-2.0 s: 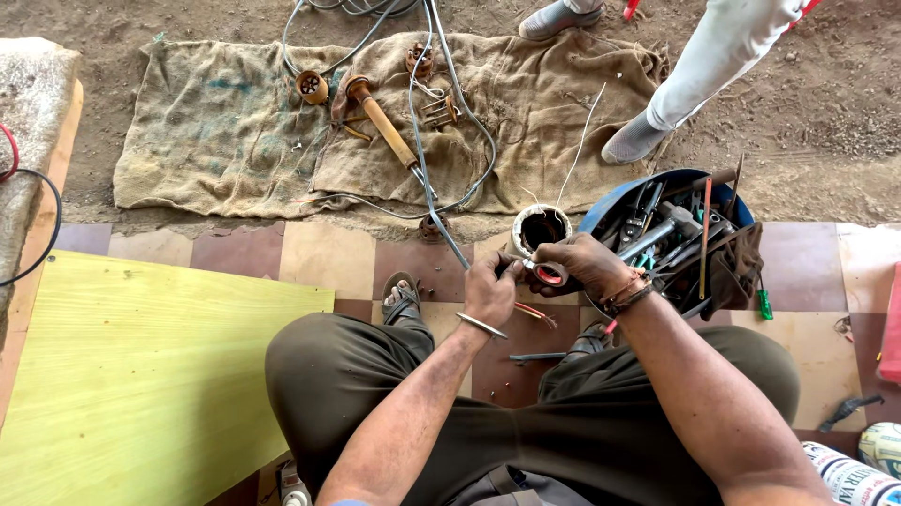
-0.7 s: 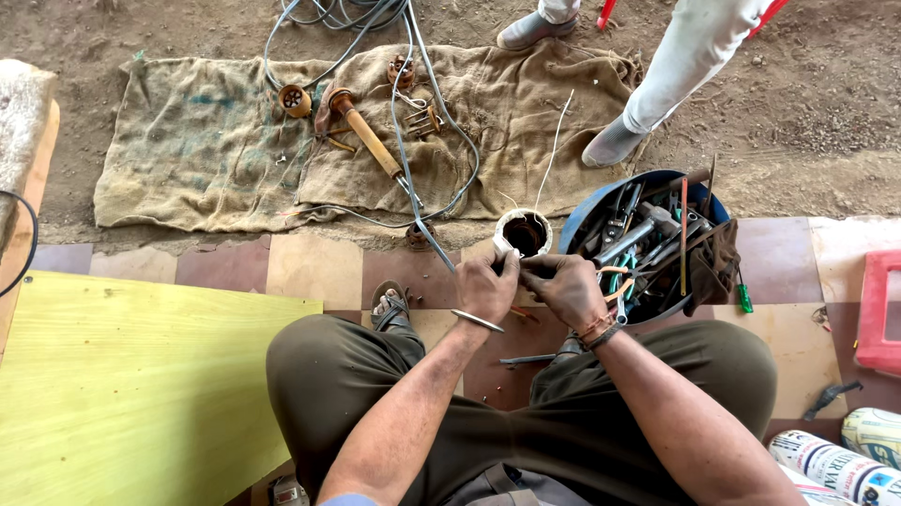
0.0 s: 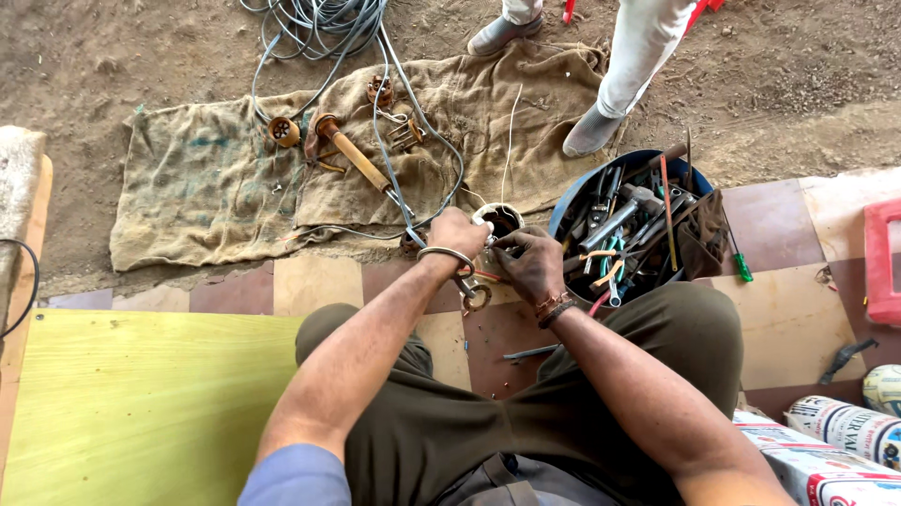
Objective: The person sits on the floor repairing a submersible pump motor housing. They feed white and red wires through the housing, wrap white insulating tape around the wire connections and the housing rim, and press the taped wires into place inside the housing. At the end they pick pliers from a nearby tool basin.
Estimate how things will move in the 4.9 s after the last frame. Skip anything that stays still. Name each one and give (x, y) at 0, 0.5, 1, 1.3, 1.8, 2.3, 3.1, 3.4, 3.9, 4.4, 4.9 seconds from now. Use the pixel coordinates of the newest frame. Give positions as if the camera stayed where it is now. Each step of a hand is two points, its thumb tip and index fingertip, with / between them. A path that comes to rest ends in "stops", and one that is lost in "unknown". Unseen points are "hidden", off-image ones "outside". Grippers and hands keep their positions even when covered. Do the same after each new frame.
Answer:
white insulating tape roll: (483, 226) (482, 227) (484, 234) (484, 229) (475, 239) (485, 239) (492, 269) (497, 263) (489, 257) (467, 238) (460, 240)
left hand: (489, 227)/(472, 236) (488, 226)/(478, 243) (481, 236)/(489, 219) (471, 243)/(485, 226) (464, 236)/(466, 234) (468, 247)/(475, 246) (481, 257)/(487, 254) (484, 256)/(491, 257) (485, 250)/(494, 255) (476, 254)/(483, 255) (475, 248)/(470, 247)
right hand: (496, 250)/(498, 242) (484, 244)/(488, 241) (482, 246)/(483, 248) (476, 249)/(480, 253) (489, 248)/(494, 254) (482, 264)/(480, 237) (496, 253)/(486, 243) (505, 246)/(492, 241) (494, 249)/(488, 240) (491, 252)/(482, 238) (487, 246)/(474, 240)

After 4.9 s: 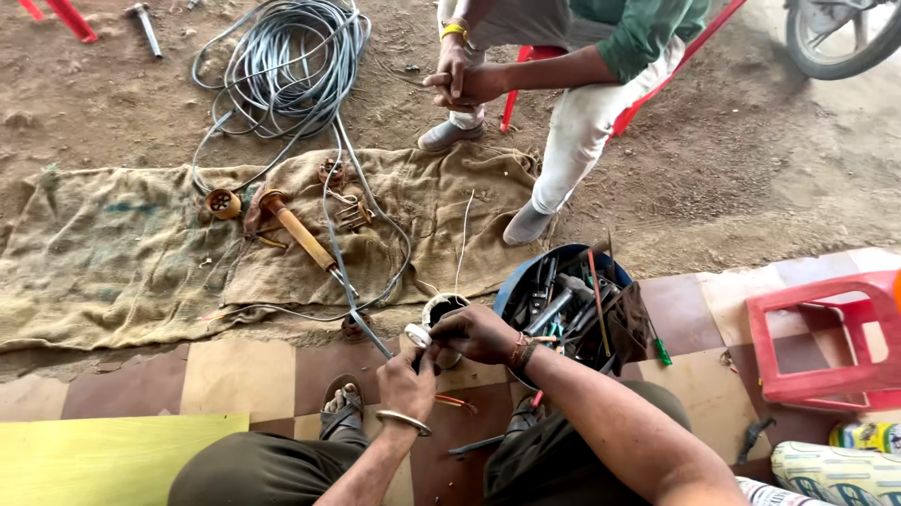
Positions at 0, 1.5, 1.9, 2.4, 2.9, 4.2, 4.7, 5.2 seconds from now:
white insulating tape roll: (418, 336) (447, 358) (443, 351) (435, 332) (418, 327) (439, 360) (435, 351) (425, 325)
left hand: (434, 345)/(427, 344) (428, 350)/(427, 351) (432, 348)/(441, 359) (428, 343)/(436, 348) (422, 343)/(427, 352) (430, 353)/(422, 351) (426, 343)/(434, 347) (423, 340)/(432, 344)

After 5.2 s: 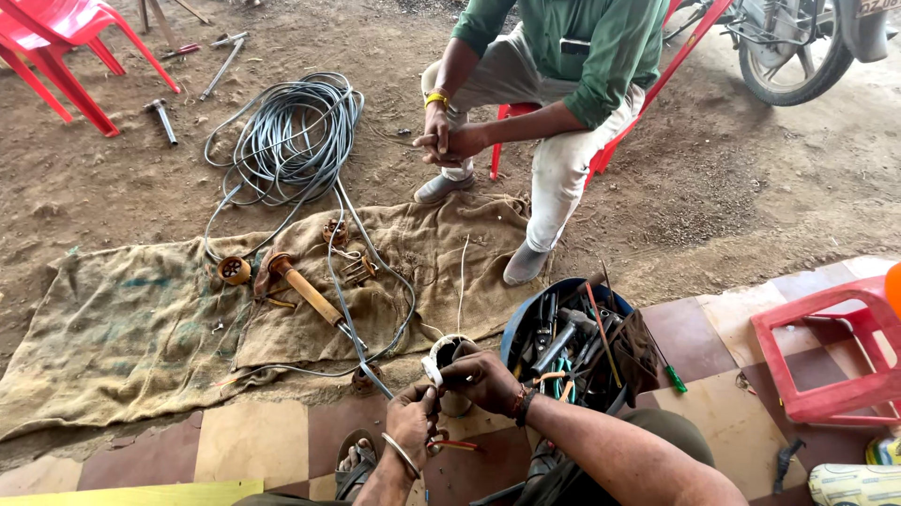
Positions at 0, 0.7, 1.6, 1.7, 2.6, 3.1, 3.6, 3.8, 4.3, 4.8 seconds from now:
white insulating tape roll: (432, 371) (425, 388) (454, 399) (459, 401) (438, 363) (426, 371) (411, 395) (416, 395) (432, 401) (447, 407)
left hand: (432, 386)/(441, 390) (430, 407)/(424, 382) (435, 398)/(435, 387) (438, 394)/(436, 390) (438, 381)/(445, 384) (440, 394)/(433, 392) (426, 410)/(424, 386) (424, 405)/(423, 381) (425, 401)/(422, 384) (428, 396)/(432, 402)

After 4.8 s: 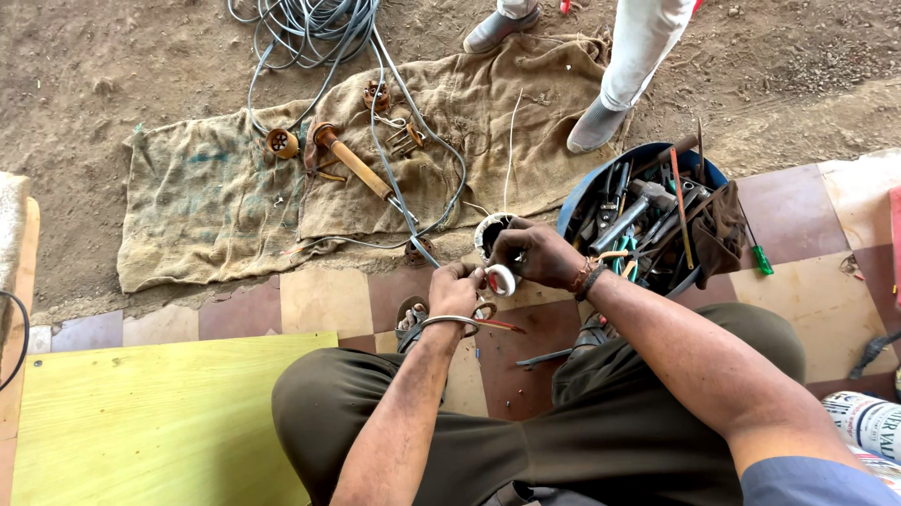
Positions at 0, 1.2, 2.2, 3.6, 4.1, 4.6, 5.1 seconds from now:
white insulating tape roll: (500, 280) (475, 279) (466, 256) (486, 278) (455, 269) (446, 272) (453, 268)
left hand: (481, 268)/(485, 273) (480, 275)/(472, 260) (481, 259)/(483, 270) (497, 282)/(481, 277) (473, 271)/(466, 279) (462, 268)/(461, 282) (464, 266)/(444, 273)
right hand: (499, 269)/(498, 259) (486, 269)/(478, 256) (495, 268)/(490, 258) (493, 275)/(482, 264) (486, 276)/(478, 269) stops

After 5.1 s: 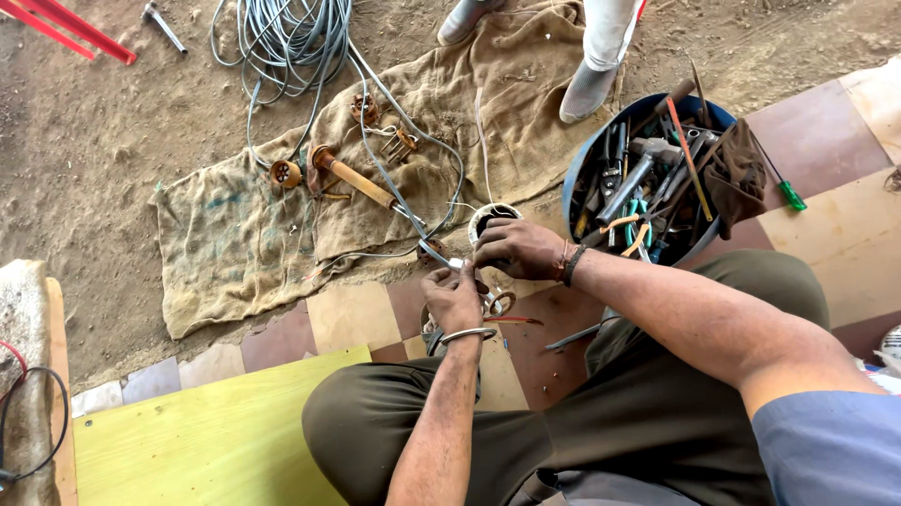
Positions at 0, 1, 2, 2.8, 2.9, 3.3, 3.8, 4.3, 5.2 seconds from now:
white insulating tape roll: (458, 264) (494, 266) (457, 266) (496, 271) (492, 268) (482, 263) (465, 262) (446, 265) (476, 258)
left hand: (467, 260)/(449, 271) (497, 284)/(490, 277) (471, 259)/(473, 267) (474, 262)/(477, 266) (481, 265)/(494, 272) (492, 273)/(488, 269) (472, 266)/(478, 268) (476, 266)/(465, 268) (494, 258)/(492, 263)

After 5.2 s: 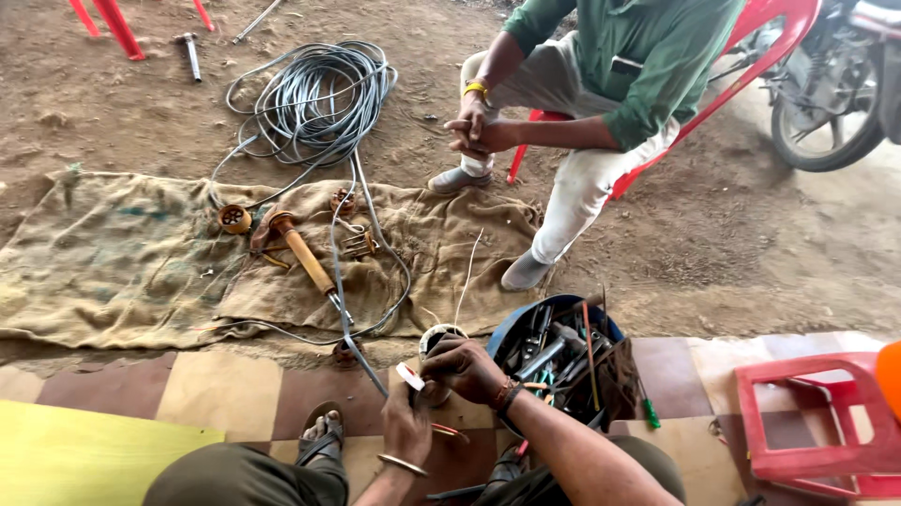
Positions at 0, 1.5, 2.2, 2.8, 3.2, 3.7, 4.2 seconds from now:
white insulating tape roll: (410, 377) (409, 373) (425, 400) (420, 403) (421, 395) (395, 383) (420, 398)
left hand: (427, 382)/(421, 387) (416, 386)/(396, 371) (406, 394)/(408, 394) (406, 395)/(409, 396) (428, 409)/(415, 410) (407, 377)/(406, 397) (404, 383)/(406, 391)

